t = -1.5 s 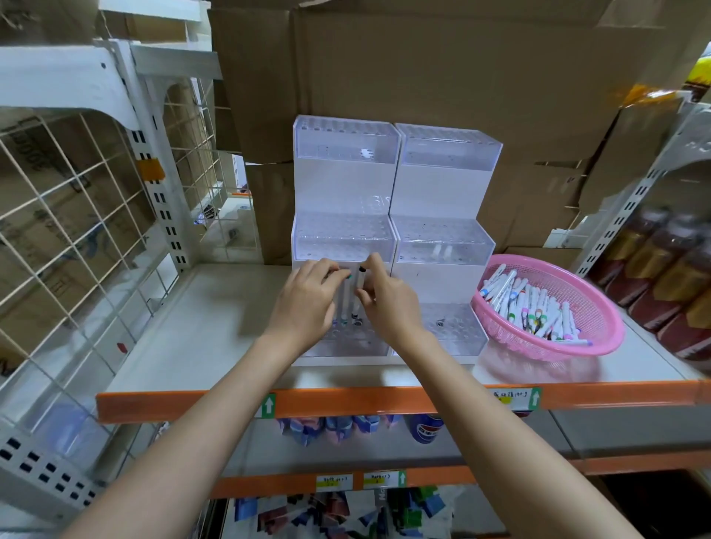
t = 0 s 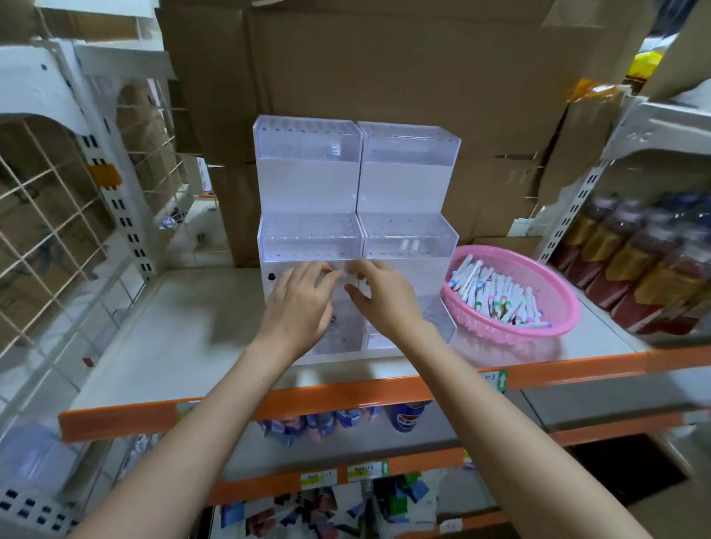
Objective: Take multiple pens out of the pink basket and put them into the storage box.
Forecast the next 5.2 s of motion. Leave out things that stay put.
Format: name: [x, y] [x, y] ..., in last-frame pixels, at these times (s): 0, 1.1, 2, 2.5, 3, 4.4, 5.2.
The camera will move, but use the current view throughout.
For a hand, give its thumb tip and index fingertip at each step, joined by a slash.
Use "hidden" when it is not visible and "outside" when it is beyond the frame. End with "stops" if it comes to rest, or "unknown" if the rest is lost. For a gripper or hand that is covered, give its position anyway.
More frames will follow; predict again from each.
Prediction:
white pen with gray cap: hidden hidden hidden hidden [489, 267] [321, 253] [337, 264]
white pen with green cap: hidden hidden hidden hidden [517, 270] [351, 263] [350, 267]
left hand: [321, 309]/[333, 276] [490, 284]/[478, 273] [468, 280]/[464, 279] [480, 275]/[472, 280] [492, 267]/[492, 248] [325, 251]/[317, 229] [342, 259]/[338, 237]
right hand: [349, 282]/[350, 265] [523, 289]/[517, 271] [514, 283]/[513, 286] [512, 288]/[517, 281] [518, 270]/[520, 243] [348, 257]/[347, 229] [346, 262]/[346, 236]

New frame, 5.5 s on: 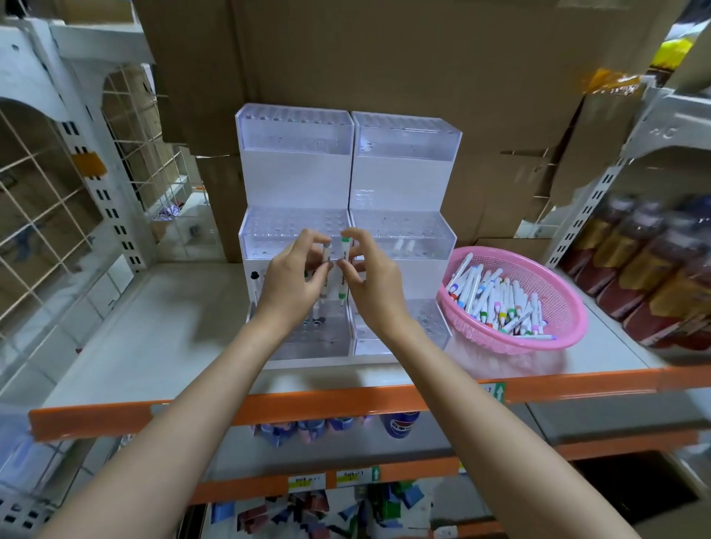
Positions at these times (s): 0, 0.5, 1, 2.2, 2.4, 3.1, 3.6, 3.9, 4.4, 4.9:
white pen with gray cap: [325, 269] [323, 274] [327, 276] [327, 293] stops
white pen with green cap: [343, 269] [347, 272] [342, 273] [343, 282] [343, 284] [343, 291] [338, 294] [337, 295] [337, 299] [340, 294]
left hand: [329, 261]/[324, 244] [329, 262]/[322, 246] [331, 266]/[326, 248] [321, 294]/[321, 282] [315, 291]/[319, 280] [304, 292]/[323, 272] [302, 293]/[322, 271] [300, 294]/[321, 271] [296, 302]/[317, 272] [335, 301]/[327, 271]
right hand: [342, 262]/[342, 235] [347, 264]/[346, 240] [342, 262]/[346, 242] [350, 271]/[346, 256] [350, 270]/[345, 257] [348, 277]/[354, 266] [340, 279]/[342, 268] [339, 277]/[345, 274] [338, 280]/[341, 272] [353, 283]/[358, 268]

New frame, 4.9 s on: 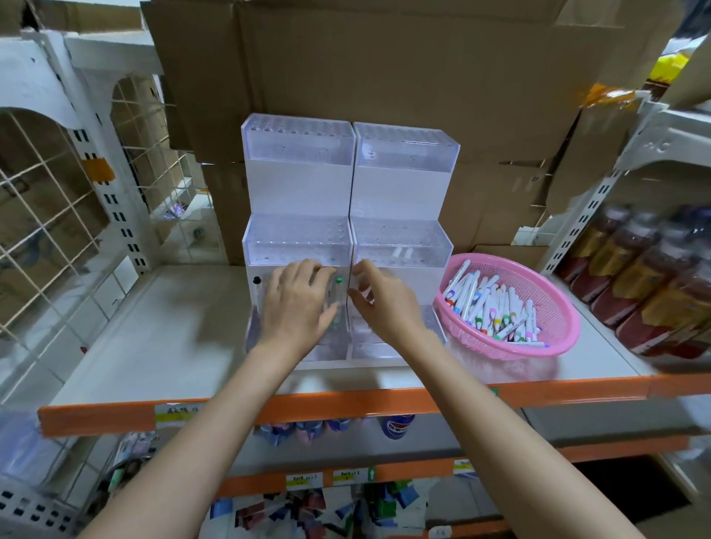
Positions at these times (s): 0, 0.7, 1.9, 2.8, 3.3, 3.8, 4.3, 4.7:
white pen with indigo cap: hidden hidden hidden [495, 267] [377, 269] [247, 274] [245, 285] [249, 295]
white pen with brown cap: hidden hidden hidden [511, 268] [411, 267] [286, 270] [267, 281] [265, 284]
left hand: [334, 307]/[326, 277] [485, 310]/[482, 299] [485, 289]/[481, 286] [491, 274]/[509, 243] [378, 260]/[375, 227] [250, 266]/[243, 234] [248, 282]/[242, 254] [250, 288]/[250, 265]
right hand: [351, 288]/[356, 275] [504, 300]/[509, 293] [512, 304]/[511, 297] [502, 284]/[508, 242] [404, 273]/[407, 228] [286, 278]/[281, 232] [271, 288]/[266, 247] [270, 289]/[268, 250]

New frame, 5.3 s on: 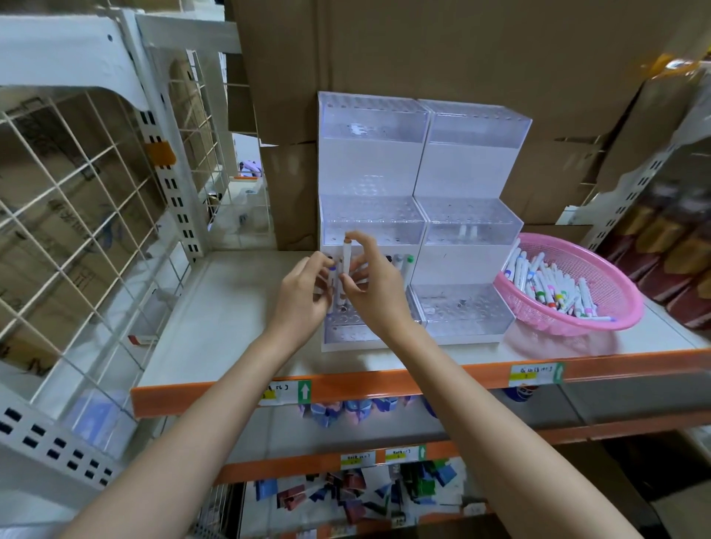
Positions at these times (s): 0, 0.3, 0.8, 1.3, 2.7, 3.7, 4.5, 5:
white pen with brown cap: [345, 270] [344, 273] [342, 284] [341, 290] [348, 289] stops
left hand: [327, 286]/[332, 268] [328, 290]/[331, 272] [324, 281]/[328, 270] [323, 281]/[326, 270] [546, 293]/[528, 284] [547, 264]/[533, 262] [543, 275]/[543, 278] [566, 240]/[572, 197]
right hand: [345, 277]/[344, 238] [343, 280]/[344, 240] [341, 273]/[342, 257] [339, 276]/[347, 267] [567, 272]/[571, 270] [551, 271]/[556, 268] [560, 281]/[561, 274] [567, 249]/[571, 207]

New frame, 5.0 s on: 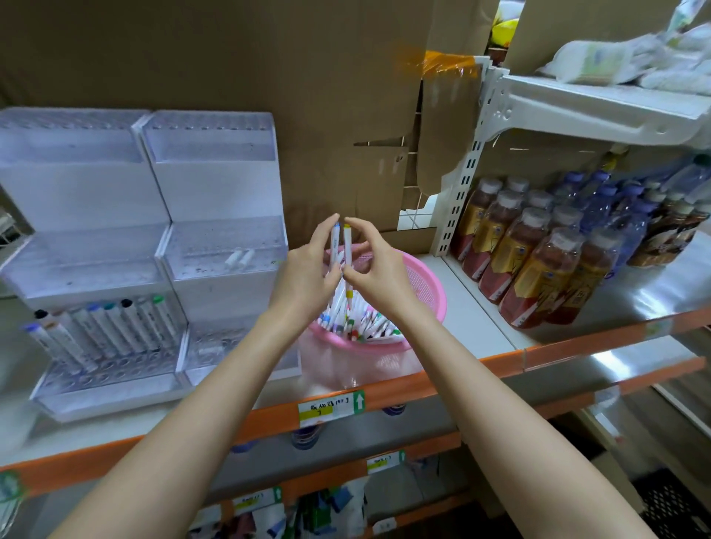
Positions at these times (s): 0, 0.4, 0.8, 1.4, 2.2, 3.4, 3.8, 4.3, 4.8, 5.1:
white pen with light blue cap: [333, 253] [213, 262] [68, 296] [58, 311] [86, 338] [85, 343] [85, 345] [86, 345] stops
white pen with yellow cap: [348, 262] [250, 263] [115, 297] [101, 307] [97, 317] [108, 336] stops
left hand: [340, 259]/[338, 211] [219, 269]/[206, 218] [67, 303]/[46, 260] [54, 308]/[36, 278] [74, 323]/[64, 316] [57, 343]/[62, 319] [56, 344]/[63, 317] [57, 345]/[65, 315] [136, 324]/[141, 305] [257, 326]/[266, 309]
right hand: [345, 267]/[344, 220] [248, 271]/[243, 216] [106, 308]/[95, 251] [91, 311]/[78, 267] [93, 322]/[67, 284] [100, 334]/[90, 304] [109, 339]/[93, 316] [94, 327]/[95, 312] [167, 317]/[178, 295] [299, 314]/[307, 292]

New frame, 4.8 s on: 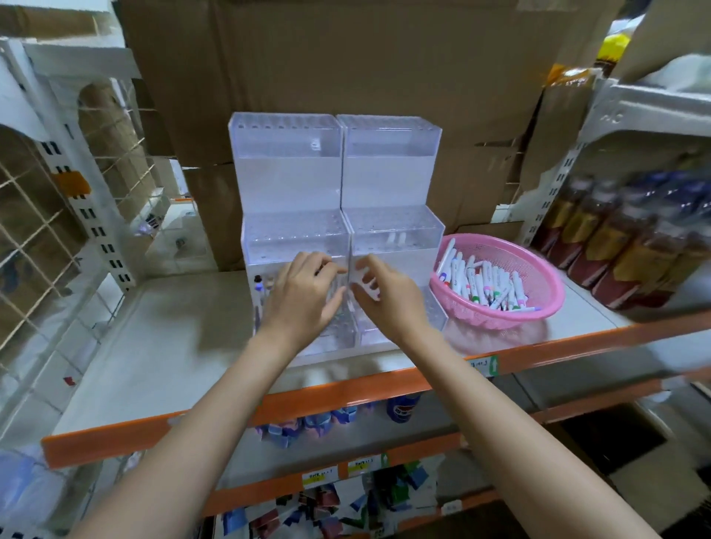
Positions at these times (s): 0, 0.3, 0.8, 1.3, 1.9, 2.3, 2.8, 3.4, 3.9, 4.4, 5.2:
white pen with blue cap: hidden hidden hidden hidden hidden [466, 250] [477, 241] [394, 247] [300, 261] [301, 279] [303, 304]
white pen with green cap: hidden hidden hidden hidden hidden [485, 258] [494, 248] [415, 251] [329, 264] [319, 279] [316, 286]
left hand: [340, 288]/[337, 273] [428, 293]/[424, 281] [466, 275]/[462, 263] [465, 276]/[455, 270] [466, 266]/[461, 269] [467, 260]/[466, 234] [480, 245]/[484, 216] [400, 241]/[396, 207] [305, 257]/[295, 230] [307, 270]/[298, 247] [305, 286]/[301, 281]
right hand: [352, 285]/[357, 267] [449, 287]/[451, 268] [497, 285]/[505, 285] [488, 267]/[482, 270] [486, 272]/[482, 256] [484, 264]/[485, 240] [490, 253]/[491, 226] [410, 249]/[416, 218] [322, 262]/[332, 235] [312, 269]/[319, 251] [313, 276]/[316, 258]

